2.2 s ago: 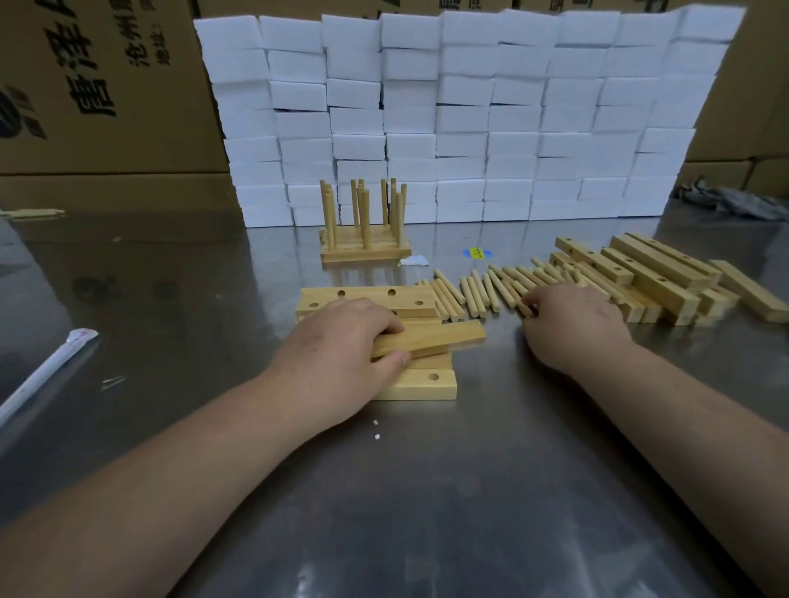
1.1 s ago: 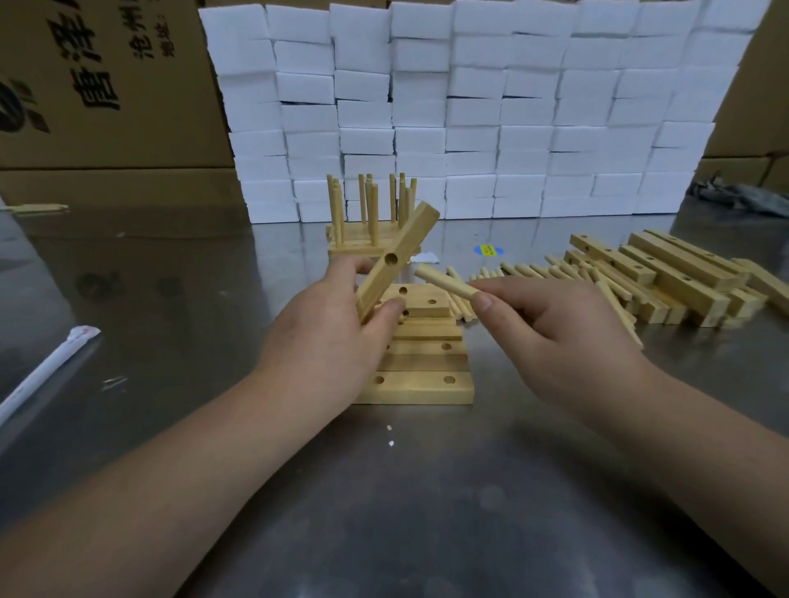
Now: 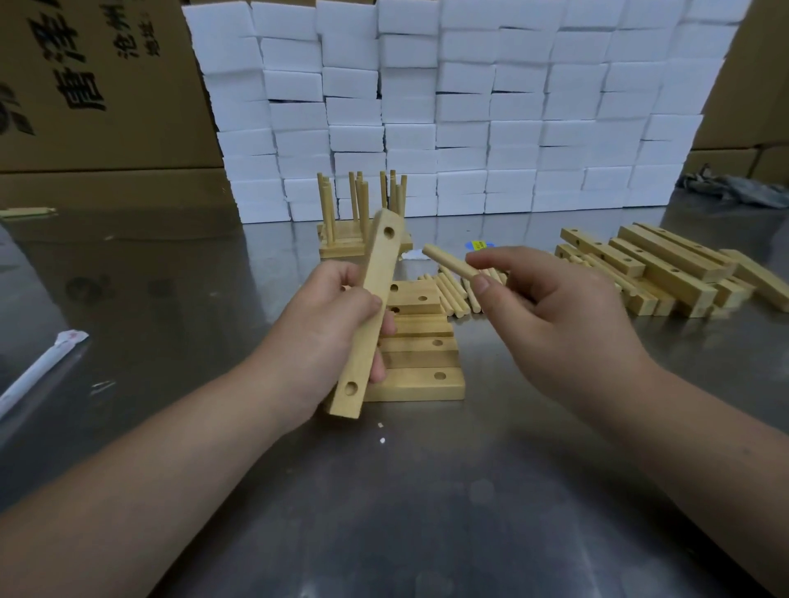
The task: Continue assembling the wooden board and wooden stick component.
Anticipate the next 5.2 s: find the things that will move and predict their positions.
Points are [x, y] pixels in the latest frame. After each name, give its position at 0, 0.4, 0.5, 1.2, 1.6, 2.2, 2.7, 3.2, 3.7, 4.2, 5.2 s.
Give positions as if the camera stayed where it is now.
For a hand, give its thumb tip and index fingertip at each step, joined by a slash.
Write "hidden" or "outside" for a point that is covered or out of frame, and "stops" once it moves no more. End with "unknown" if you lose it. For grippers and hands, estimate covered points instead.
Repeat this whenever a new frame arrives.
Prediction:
wooden bar with holes: [369, 314] [376, 332] [375, 333] [369, 346] [365, 349] [369, 350] [378, 323] [393, 302] [364, 249] [344, 277] [380, 291]
wooden dowel: [466, 269] [469, 278] [469, 279] [468, 292] [458, 293] [462, 294] [473, 275] [495, 265] [455, 215] [415, 187] [474, 231]
left hand: [374, 288]/[385, 280] [394, 272]/[434, 242] [397, 273]/[431, 242] [400, 283]/[419, 228] [400, 284]/[419, 232] [403, 289]/[422, 230] [379, 276]/[412, 263] [415, 311]/[420, 284] [372, 254]/[383, 256] [346, 251]/[368, 271] [369, 267]/[402, 268]
right hand: [470, 276]/[448, 263] [463, 282]/[449, 278] [467, 283]/[448, 276] [454, 300]/[445, 271] [458, 298]/[445, 290] [461, 275]/[451, 312] [477, 255]/[461, 290] [531, 227]/[495, 259] [534, 310]/[527, 289] [553, 298]/[542, 303] [425, 311]/[409, 291]

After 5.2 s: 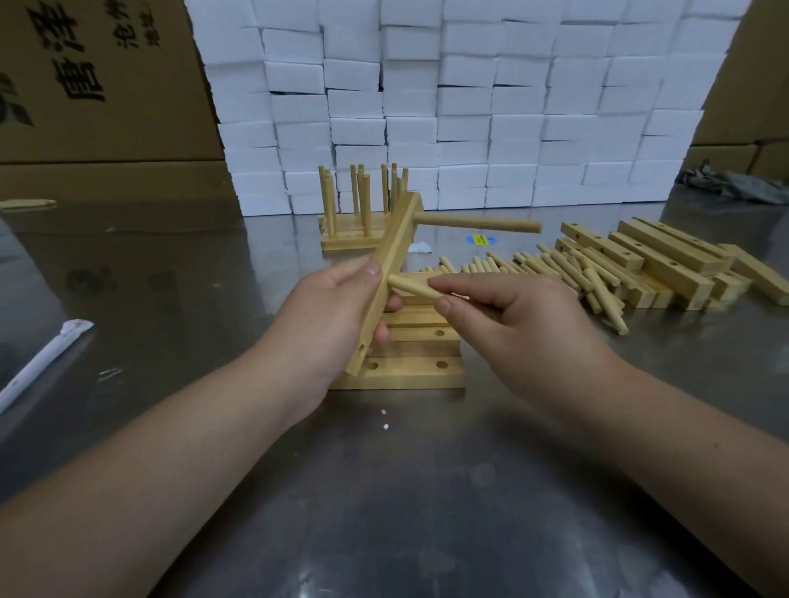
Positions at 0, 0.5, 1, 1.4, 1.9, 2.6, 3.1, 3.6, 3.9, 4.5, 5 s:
wooden bar with holes: [383, 281] [393, 274] [394, 265] [396, 249] [349, 239] [348, 244] [339, 241] [374, 250] [380, 252] [386, 242] [365, 231]
wooden dowel: [477, 222] [494, 237] [491, 232] [502, 211] [428, 172] [416, 172] [401, 163] [452, 177] [462, 184] [480, 187] [451, 182]
wooden dowel: [432, 293] [435, 301] [432, 291] [456, 273] [415, 232] [408, 229] [399, 220] [442, 241] [448, 251] [459, 259] [428, 244]
wooden dowel: hidden hidden hidden hidden hidden hidden [425, 310] [415, 321] [415, 328] [407, 333] [394, 315]
left hand: [372, 257]/[405, 259] [380, 260]/[417, 246] [386, 258]/[426, 248] [370, 249]/[393, 292] [336, 238]/[365, 254] [329, 242]/[365, 261] [324, 241]/[365, 262] [355, 250]/[399, 275] [365, 254]/[402, 277] [368, 252]/[402, 272] [338, 230]/[371, 257]
right hand: [429, 301]/[413, 280] [432, 306]/[420, 293] [431, 280]/[424, 308] [480, 230]/[455, 261] [502, 304]/[488, 294] [546, 312]/[538, 317] [428, 312]/[444, 337] [411, 324]/[395, 308] [407, 343]/[393, 318] [398, 336]/[387, 376] [408, 297]/[382, 303]

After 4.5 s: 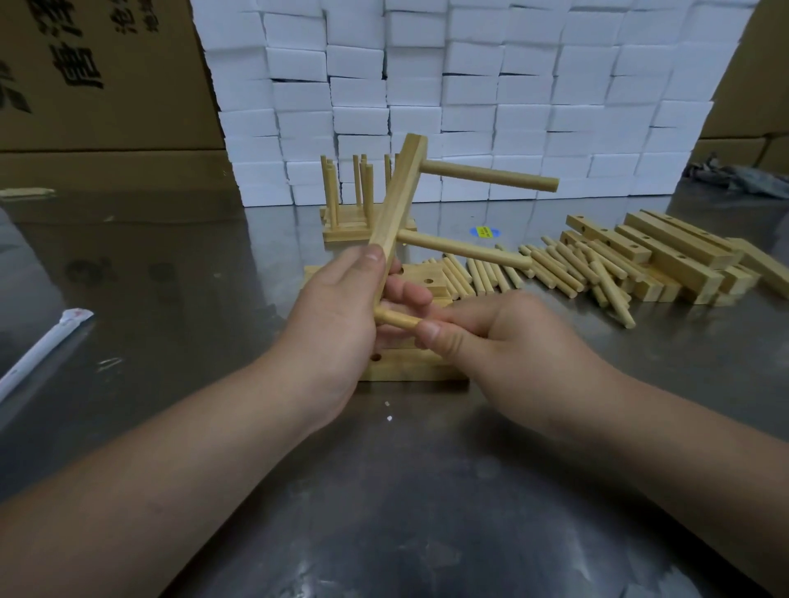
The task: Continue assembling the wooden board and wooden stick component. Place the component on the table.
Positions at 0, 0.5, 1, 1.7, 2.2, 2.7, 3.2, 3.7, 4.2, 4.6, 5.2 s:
wooden bar with holes: [391, 231] [368, 220] [407, 288] [443, 267] [364, 215] [363, 238] [372, 237] stops
wooden dowel: [488, 175] [458, 170] [510, 191] [522, 185] [410, 161] [401, 200] [406, 197] stops
wooden dowel: [465, 249] [433, 233] [431, 209] [444, 193] [366, 163] [361, 200] [369, 200] stops
wooden dowel: [413, 323] [400, 304] [325, 220] [362, 194] [309, 160] [319, 199] [329, 202] stops
wooden dowel: [351, 299] [351, 299] [351, 299] [351, 299] [351, 299] [351, 299] [351, 299] [351, 299] [351, 299] [351, 299] [368, 296]
left hand: [372, 241]/[407, 261] [341, 219]/[375, 247] [372, 271]/[398, 285] [370, 272]/[368, 241] [315, 212]/[309, 197] [324, 236]/[316, 227] [336, 236]/[329, 242] [341, 234]/[322, 240] [341, 227]/[356, 230] [342, 279]/[331, 242] [352, 285]/[352, 285]
right hand: [403, 326]/[392, 366] [414, 286]/[386, 293] [463, 263]/[492, 192] [472, 254]/[492, 217] [495, 243]/[510, 225] [479, 266]/[478, 258] [476, 274]/[467, 276] [475, 277]/[467, 286] [483, 272]/[475, 282] [516, 260]/[497, 266] [475, 281]/[466, 252]

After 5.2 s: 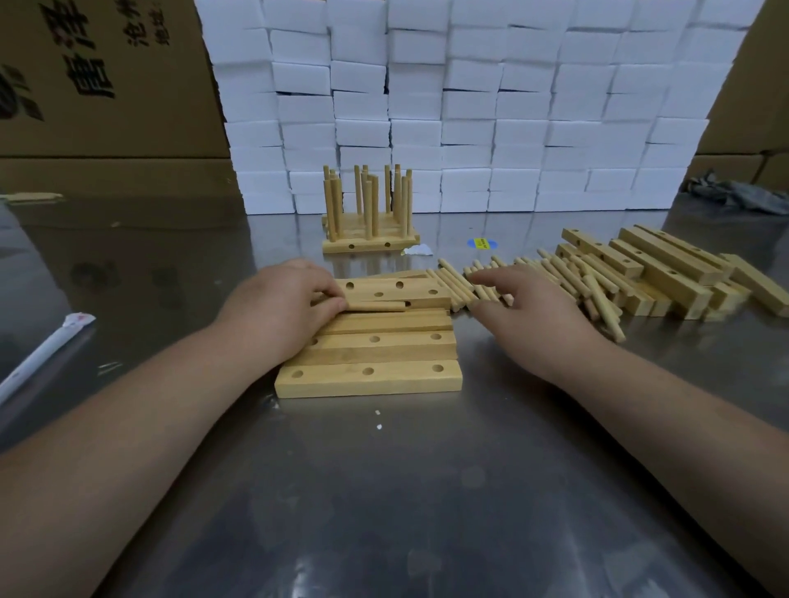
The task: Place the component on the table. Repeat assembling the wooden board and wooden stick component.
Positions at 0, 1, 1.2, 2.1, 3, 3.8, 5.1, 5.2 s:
wooden bar with holes: [380, 297] [422, 300] [440, 296] [445, 264] [448, 288] [451, 290] [463, 254] [462, 250]
wooden dowel: [364, 306] [371, 255] [376, 256] [365, 262] [364, 251] [370, 253] [360, 282] [368, 242]
left hand: [348, 295]/[348, 294] [348, 265]/[358, 275] [349, 264]/[360, 273] [350, 258]/[366, 241] [353, 253]/[364, 231] [365, 249]/[377, 244] [300, 212]/[362, 257] [324, 228]/[364, 249]
right hand: [468, 293]/[460, 264] [467, 307]/[457, 278] [464, 321]/[463, 309] [459, 275]/[450, 283] [446, 288]/[422, 249] [447, 288]/[425, 245] [501, 232]/[493, 248] [510, 226]/[499, 251]

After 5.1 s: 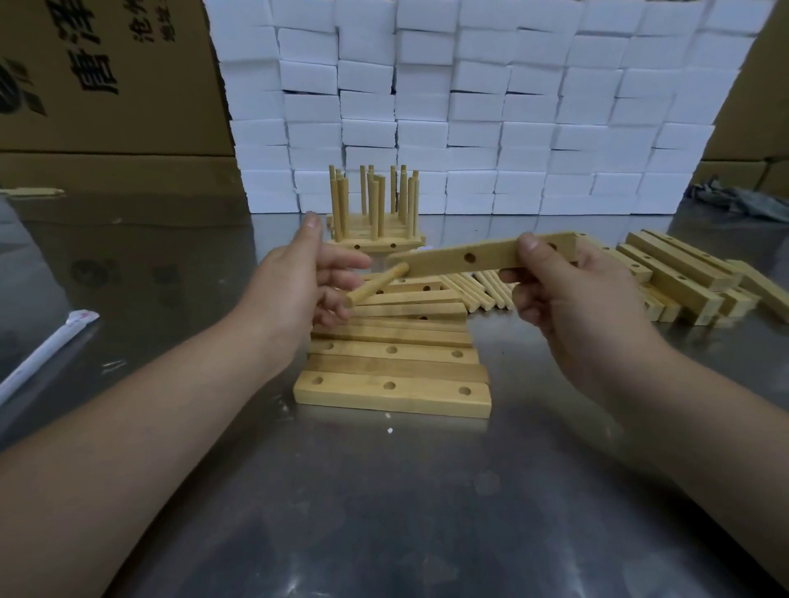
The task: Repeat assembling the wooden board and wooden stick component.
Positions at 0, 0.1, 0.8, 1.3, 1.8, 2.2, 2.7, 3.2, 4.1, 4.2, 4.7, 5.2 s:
wooden bar with holes: [478, 256] [478, 253] [428, 250] [394, 238] [412, 233] [414, 230] [309, 223] [345, 232] [358, 235] [360, 235] [386, 244] [390, 256]
wooden dowel: [376, 284] [385, 243] [387, 270] [434, 308] [434, 314] [433, 309] [374, 264] [394, 301] [398, 309] [398, 309] [416, 322] [426, 346]
wooden dowel: hidden hidden hidden hidden hidden hidden hidden hidden [527, 276] [514, 274] [444, 273] [447, 276]
left hand: [311, 212]/[373, 258] [335, 228]/[375, 250] [385, 248]/[408, 266] [390, 260]/[410, 276] [389, 244]/[418, 268] [390, 240]/[417, 268] [291, 229]/[322, 245] [318, 240]/[347, 266] [329, 244]/[355, 269] [328, 244]/[355, 269] [353, 250]/[392, 230] [360, 272]/[406, 235]
right hand: [515, 235]/[506, 251] [523, 229]/[512, 254] [514, 229]/[492, 247] [446, 303]/[433, 287] [427, 317]/[416, 304] [426, 301]/[423, 325] [538, 293]/[530, 270] [572, 323]/[564, 292] [549, 245]/[540, 248] [545, 243]/[538, 248] [480, 279]/[497, 291] [478, 281]/[497, 297]

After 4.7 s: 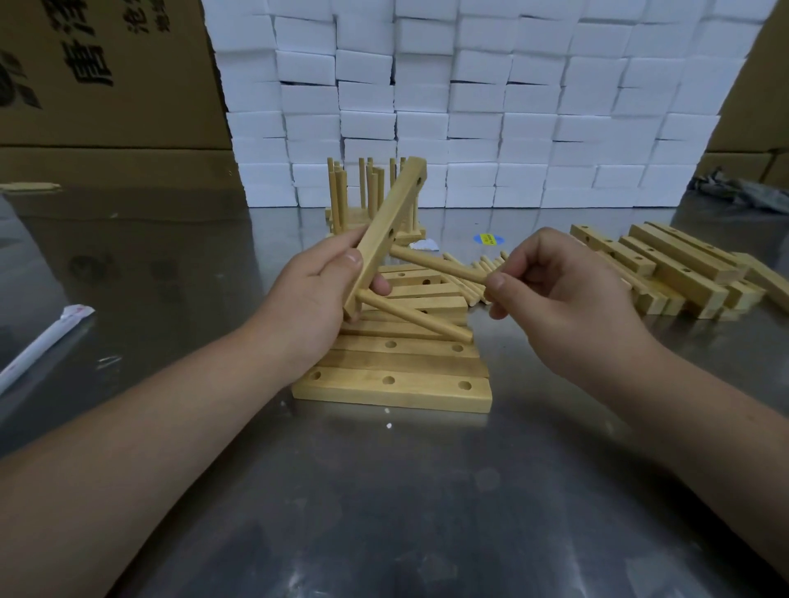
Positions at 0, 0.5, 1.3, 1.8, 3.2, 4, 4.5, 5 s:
wooden bar with holes: [385, 235] [389, 248] [408, 262] [413, 263] [372, 250] [365, 256] stops
wooden dowel: [415, 316] [426, 339] [437, 370] [432, 378] [410, 334] stops
wooden dowel: [444, 265] [447, 268] [456, 286] [451, 289] [434, 268] stops
wooden dowel: hidden hidden hidden hidden hidden hidden [529, 289] [498, 331]
left hand: [351, 243]/[391, 222] [358, 265]/[405, 227] [398, 250]/[435, 225] [407, 257]/[446, 234] [357, 234]/[382, 260] [350, 240]/[376, 265] [351, 239]/[379, 257] [355, 242]/[379, 274]
right hand: [480, 271]/[498, 283] [479, 274]/[498, 289] [450, 295]/[449, 295] [452, 296]/[459, 316] [512, 242]/[497, 284] [547, 312]/[519, 294] [574, 250]/[543, 242] [505, 321]/[497, 316]

